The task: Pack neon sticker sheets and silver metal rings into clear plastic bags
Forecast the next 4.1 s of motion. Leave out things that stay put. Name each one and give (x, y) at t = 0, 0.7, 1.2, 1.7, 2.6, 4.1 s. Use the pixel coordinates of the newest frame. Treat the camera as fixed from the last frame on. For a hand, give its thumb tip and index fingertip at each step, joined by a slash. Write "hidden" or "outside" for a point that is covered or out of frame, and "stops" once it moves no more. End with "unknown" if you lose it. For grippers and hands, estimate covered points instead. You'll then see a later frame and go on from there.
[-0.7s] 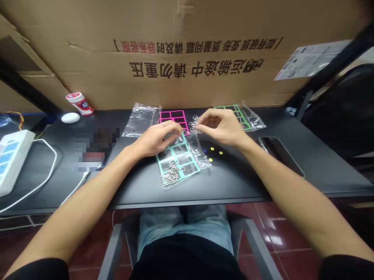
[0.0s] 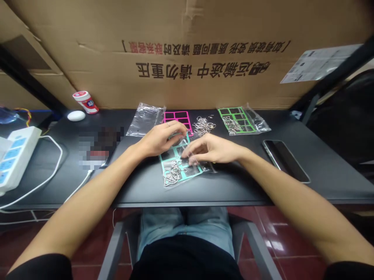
cluster of silver rings: (175, 167) (180, 164) (193, 154) (186, 158) (189, 166) (189, 162)
right hand: (192, 163)/(184, 160) (186, 162)/(189, 162) (192, 151)/(193, 147) (196, 155)/(195, 157) (186, 161)/(179, 158) (196, 160)/(191, 158)

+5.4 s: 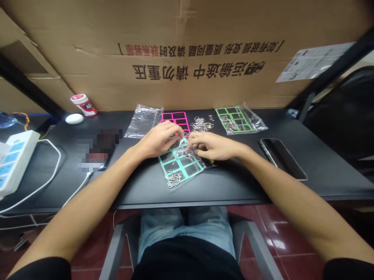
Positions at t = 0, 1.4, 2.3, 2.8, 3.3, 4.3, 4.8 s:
cluster of silver rings: (191, 152) (190, 154) (193, 155) (194, 149) (194, 148) (201, 124) (201, 126)
right hand: (196, 153)/(188, 154) (191, 157)/(193, 155) (192, 154)/(195, 154) (195, 148)/(189, 143) (194, 143)/(190, 142) (202, 119)/(204, 116) (207, 120)/(205, 119)

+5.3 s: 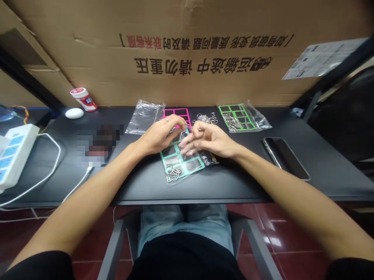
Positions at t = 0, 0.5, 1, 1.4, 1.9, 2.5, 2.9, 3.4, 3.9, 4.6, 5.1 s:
teal sticker sheet: (182, 159) (177, 163) (177, 165) (178, 163) (176, 160) (171, 158) (173, 158) (176, 159) (175, 159) (179, 159) (180, 160)
clear plastic bag: (186, 159) (180, 163) (181, 164) (183, 162) (182, 160) (177, 158) (179, 159) (181, 160) (181, 158) (184, 160) (186, 160)
clump of silver rings: (174, 173) (174, 173) (185, 156) (187, 153) (192, 150) (203, 122) (204, 120) hidden hidden hidden hidden
left hand: (180, 131)/(184, 131) (186, 137)/(190, 138) (185, 138)/(188, 139) (181, 135)/(184, 138) stops
right hand: (191, 146)/(197, 139) (180, 181)/(165, 176) (184, 164)/(182, 165) (192, 155)/(194, 155) (195, 153)/(195, 154) (205, 116)/(203, 116) (194, 144)/(191, 143) (186, 157)/(185, 155) (196, 141)/(195, 140) (186, 153)/(183, 151) (196, 148)/(192, 148)

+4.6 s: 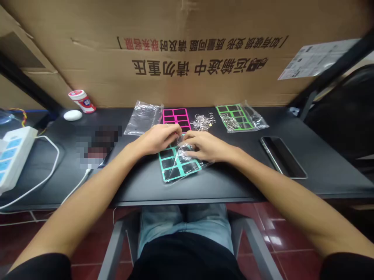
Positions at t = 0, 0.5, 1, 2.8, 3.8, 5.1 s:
teal sticker sheet: (178, 160) (179, 161) (175, 159) (185, 116) (175, 122) (175, 122)
clear plastic bag: (182, 161) (185, 160) (182, 159) (136, 100) (145, 118) (148, 117)
left hand: (177, 136)/(180, 138) (177, 137)/(181, 138) (178, 138)/(181, 139) (121, 97)/(113, 89) (149, 118)/(141, 111) (152, 117)/(143, 108)
right hand: (184, 154)/(182, 151) (195, 149)/(191, 149) (203, 125)/(204, 123) (197, 119)/(205, 115) (194, 134)/(190, 132) (214, 122)/(203, 113)

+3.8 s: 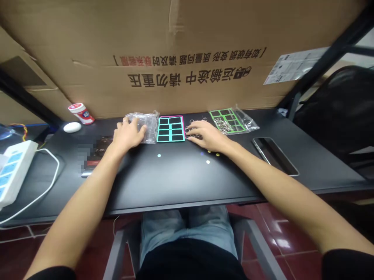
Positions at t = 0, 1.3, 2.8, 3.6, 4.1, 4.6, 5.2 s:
green sticker sheet: (228, 121) (228, 121) (225, 113) (194, 108) (172, 143) (172, 150) (171, 159)
clear plastic bag: (234, 121) (234, 121) (228, 111) (195, 106) (175, 142) (176, 149) (175, 158)
tangle of silver rings: (222, 125) hidden (221, 121) (193, 133) (173, 160) (174, 168) (176, 175)
left hand: (146, 127)/(138, 120) (149, 125)/(140, 117) (150, 120)/(143, 111) (164, 117)/(164, 104) (168, 123)/(168, 121) (165, 127)/(168, 125) (171, 139)/(185, 131)
right hand: (190, 139)/(187, 138) (208, 127)/(197, 119) (240, 111)/(246, 107) (214, 101)/(215, 104) (196, 136)/(199, 131) (188, 147)/(190, 143) (182, 148)/(174, 144)

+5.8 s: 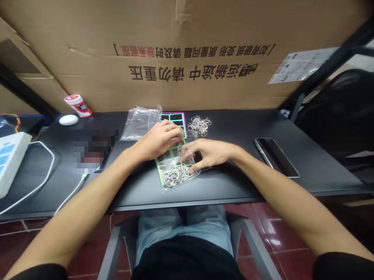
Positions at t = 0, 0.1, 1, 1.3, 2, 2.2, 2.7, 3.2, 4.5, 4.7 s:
tangle of silver rings: (176, 175) (177, 175) (196, 131) (200, 126) (203, 125) stops
small bunch of silver rings: hidden hidden (183, 170) (183, 170) (177, 170) (178, 167) (177, 164) (197, 127) (203, 124) (203, 124)
right hand: (189, 175)/(179, 167) (188, 174)/(179, 167) (196, 135)/(200, 132) (205, 121)/(206, 120) (178, 169)/(171, 164) (178, 167)/(178, 166) (177, 168)/(175, 166) (198, 121)/(200, 123) (192, 162)/(190, 161) (187, 176)/(181, 170)

